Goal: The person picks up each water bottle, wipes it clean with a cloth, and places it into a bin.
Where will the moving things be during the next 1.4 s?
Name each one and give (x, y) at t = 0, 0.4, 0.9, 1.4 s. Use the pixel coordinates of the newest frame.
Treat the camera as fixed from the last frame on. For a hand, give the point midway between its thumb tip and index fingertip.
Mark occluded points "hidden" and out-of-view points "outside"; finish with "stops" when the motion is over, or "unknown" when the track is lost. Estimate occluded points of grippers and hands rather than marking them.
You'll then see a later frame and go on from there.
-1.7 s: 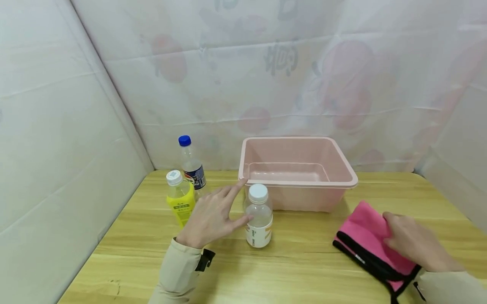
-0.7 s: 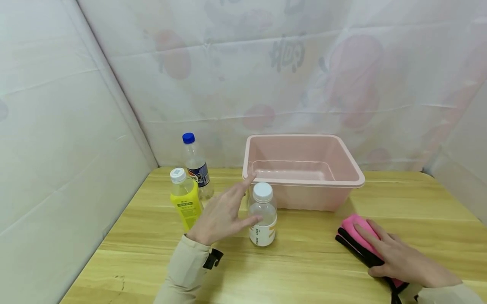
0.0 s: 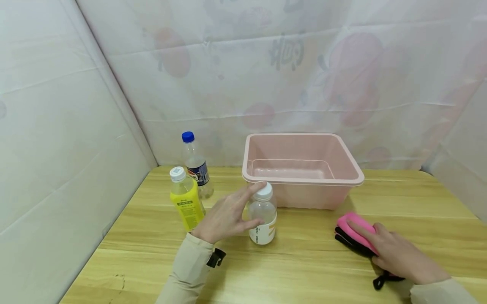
pink cloth with black trim: (363, 239) (360, 228) (348, 213) hidden
right hand: (371, 240) (371, 231) (362, 216) unknown

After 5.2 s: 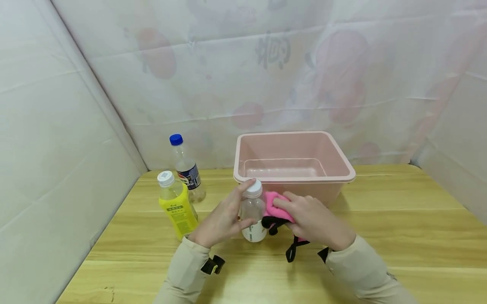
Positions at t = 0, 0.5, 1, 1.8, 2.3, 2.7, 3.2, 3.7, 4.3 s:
pink cloth with black trim: (279, 212) (276, 231) (281, 201) (279, 198) (280, 214) (276, 235) (283, 210) (282, 191) (282, 204)
right hand: (289, 216) (290, 232) (285, 200) (288, 205) (297, 220) (294, 238) (291, 211) (290, 192) (294, 212)

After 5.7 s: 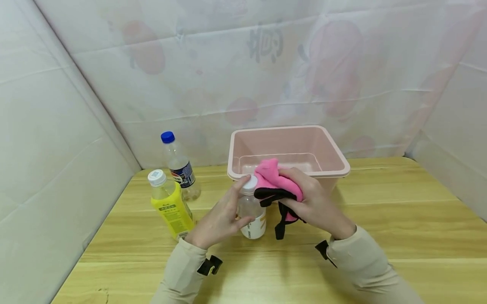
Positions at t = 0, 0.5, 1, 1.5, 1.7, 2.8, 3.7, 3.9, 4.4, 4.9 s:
pink cloth with black trim: (278, 185) (275, 196) (277, 215) (278, 219) (279, 214) (298, 183) (279, 189) (279, 192) (281, 208) (278, 229)
right hand: (283, 188) (282, 206) (295, 216) (297, 218) (296, 212) (309, 186) (288, 198) (290, 202) (297, 217) (293, 238)

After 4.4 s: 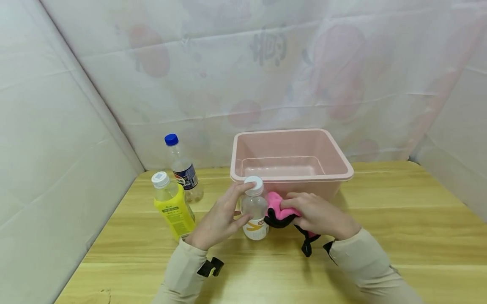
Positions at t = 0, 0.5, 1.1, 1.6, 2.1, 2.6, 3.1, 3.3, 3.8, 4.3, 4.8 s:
pink cloth with black trim: (283, 211) (281, 232) (286, 234) (290, 200) (292, 184) (284, 194) (287, 204) (285, 215) (282, 229) (288, 200) (289, 189)
right hand: (300, 220) (295, 241) (300, 241) (301, 205) (300, 193) (294, 202) (300, 213) (301, 223) (301, 230) (298, 205) (295, 196)

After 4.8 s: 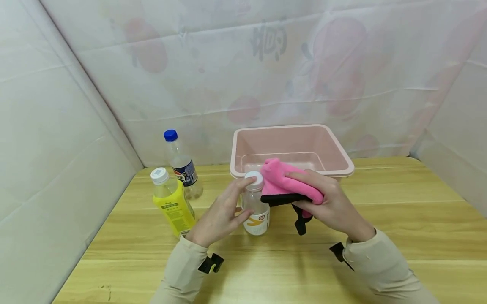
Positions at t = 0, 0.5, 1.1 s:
pink cloth with black trim: (289, 185) (286, 190) (285, 209)
right hand: (296, 192) (295, 196) (298, 217)

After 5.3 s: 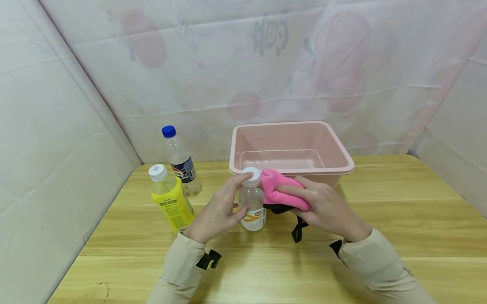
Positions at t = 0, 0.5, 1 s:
pink cloth with black trim: (285, 193) (280, 216) hidden
right hand: (295, 201) (293, 225) unknown

